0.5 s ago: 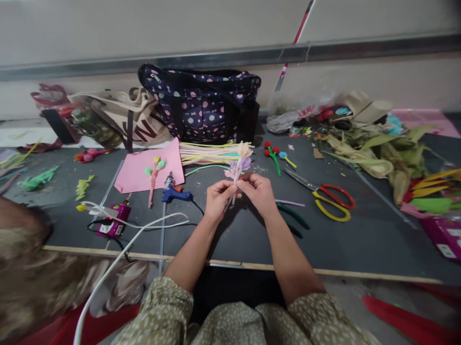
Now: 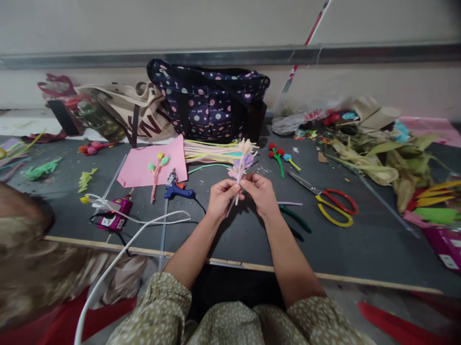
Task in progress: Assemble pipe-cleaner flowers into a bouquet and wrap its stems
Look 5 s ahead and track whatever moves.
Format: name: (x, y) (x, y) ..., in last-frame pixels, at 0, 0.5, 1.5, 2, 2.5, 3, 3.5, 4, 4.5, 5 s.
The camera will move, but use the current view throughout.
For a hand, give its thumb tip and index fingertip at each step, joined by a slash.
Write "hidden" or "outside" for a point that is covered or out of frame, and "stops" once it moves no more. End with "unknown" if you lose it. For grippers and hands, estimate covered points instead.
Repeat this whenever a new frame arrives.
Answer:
purple and cream pipe-cleaner flower bunch: (242, 167) (241, 169) (243, 169) (243, 170) (241, 170) (242, 169) (243, 174) (239, 176) (238, 175) (235, 176)
left hand: (241, 185)/(239, 187) (240, 186)/(240, 189) (242, 186)/(242, 188) (244, 187)/(242, 188) (240, 185)/(240, 186) (239, 185)/(239, 185) (240, 186)/(240, 180) (235, 184)/(235, 178) (241, 187)/(237, 179) (238, 183)/(231, 180)

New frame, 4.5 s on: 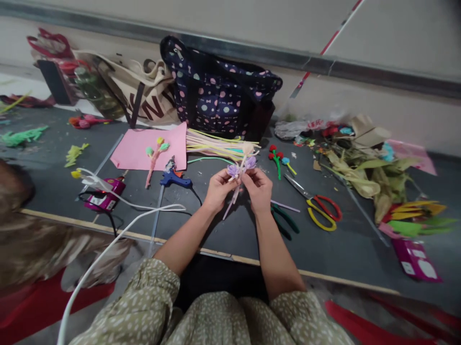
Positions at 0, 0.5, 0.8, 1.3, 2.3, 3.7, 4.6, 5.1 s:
purple and cream pipe-cleaner flower bunch: (241, 170) (237, 170) (240, 168) (243, 169) (244, 176) (239, 152) (244, 179) (237, 170)
green-handled pliers: (281, 218) (281, 218) (281, 218) (281, 218) (281, 218) (294, 245) (293, 203) (272, 216)
left hand: (243, 181)/(239, 174) (241, 177)/(232, 174) (241, 178)/(235, 175) (242, 180)/(236, 177) (242, 186)/(238, 183) (240, 166)/(232, 162) (254, 198)/(244, 186) (239, 182)/(232, 179)
right hand: (242, 175)/(243, 176) (244, 174)/(243, 173) (244, 173)/(243, 175) (244, 174)/(243, 175) (250, 168)/(251, 170) (298, 252)/(288, 231) (277, 206)/(281, 194) (270, 220)/(265, 207)

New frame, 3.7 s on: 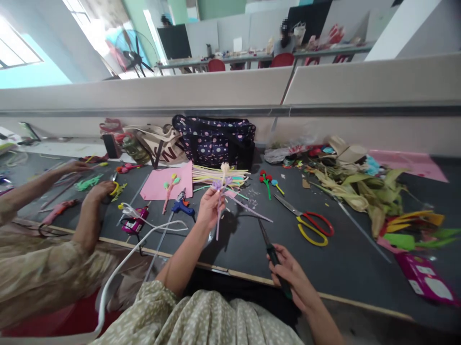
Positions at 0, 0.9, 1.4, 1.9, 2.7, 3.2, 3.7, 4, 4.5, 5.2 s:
purple and cream pipe-cleaner flower bunch: (221, 184) (227, 203) (220, 196) (225, 207) (238, 206) (230, 203) (229, 204) (227, 201) (224, 198) (218, 193)
green-handled pliers: (273, 255) (263, 218) (253, 230) (266, 232) (268, 213) (253, 212) (255, 215) (262, 207) (257, 210) (266, 203)
left hand: (221, 194)/(218, 191) (233, 216)/(229, 207) (221, 205)/(220, 203) (226, 216)/(225, 214) (240, 213)/(238, 211) (233, 209)/(229, 208) (230, 209)/(228, 210) (229, 208)/(229, 208) (227, 205)/(227, 200) (219, 199)/(218, 198)
right hand: (276, 261)/(272, 245) (253, 222)/(260, 212) (253, 234)/(251, 224) (256, 246)/(260, 224) (259, 220)/(261, 205) (259, 219)/(249, 204) (263, 219)/(251, 205) (255, 214)/(255, 203) (254, 213)/(251, 205) (261, 219)/(260, 199)

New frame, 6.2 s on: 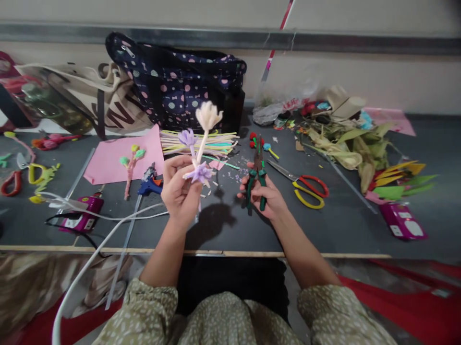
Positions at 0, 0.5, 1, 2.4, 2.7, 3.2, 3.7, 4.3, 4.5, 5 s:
purple and cream pipe-cleaner flower bunch: (198, 158) (207, 151) (214, 157) (212, 158) (213, 157) (207, 156) (209, 156) stops
green-handled pliers: (257, 174) (257, 177) (250, 180) (246, 187) (243, 184) (261, 179) (252, 178) (241, 180) (247, 179) (248, 175)
right hand: (252, 193)/(250, 167) (250, 189)/(248, 168) (246, 187)/(241, 174) (246, 195)/(239, 177) (245, 193)/(239, 178) (248, 191)/(247, 182) (239, 182)/(236, 180) (242, 185)/(236, 174) (245, 183)/(243, 170) (245, 179)/(244, 174)

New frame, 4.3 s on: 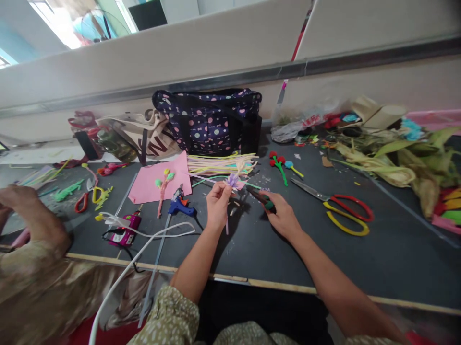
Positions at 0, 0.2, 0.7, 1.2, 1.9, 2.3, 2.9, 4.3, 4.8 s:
right hand: (265, 206)/(258, 194) (268, 203)/(265, 190) (268, 199)/(267, 194) (267, 201)/(264, 189) (276, 210)/(265, 188) (276, 210)/(265, 188) (276, 212)/(263, 191) (269, 214)/(257, 197) (277, 212)/(264, 193)

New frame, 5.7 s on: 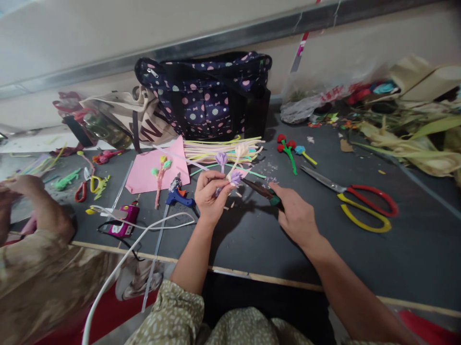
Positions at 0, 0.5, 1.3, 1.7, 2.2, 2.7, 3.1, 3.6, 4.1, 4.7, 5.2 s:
right hand: (284, 206)/(269, 183) (282, 208)/(266, 189) (274, 209)/(261, 191) (274, 201)/(269, 187) (277, 205)/(266, 188) (282, 206)/(269, 186) (282, 207)/(269, 186) (281, 208)/(267, 187) (274, 210)/(261, 194) (274, 209)/(261, 192) (277, 207)/(264, 190)

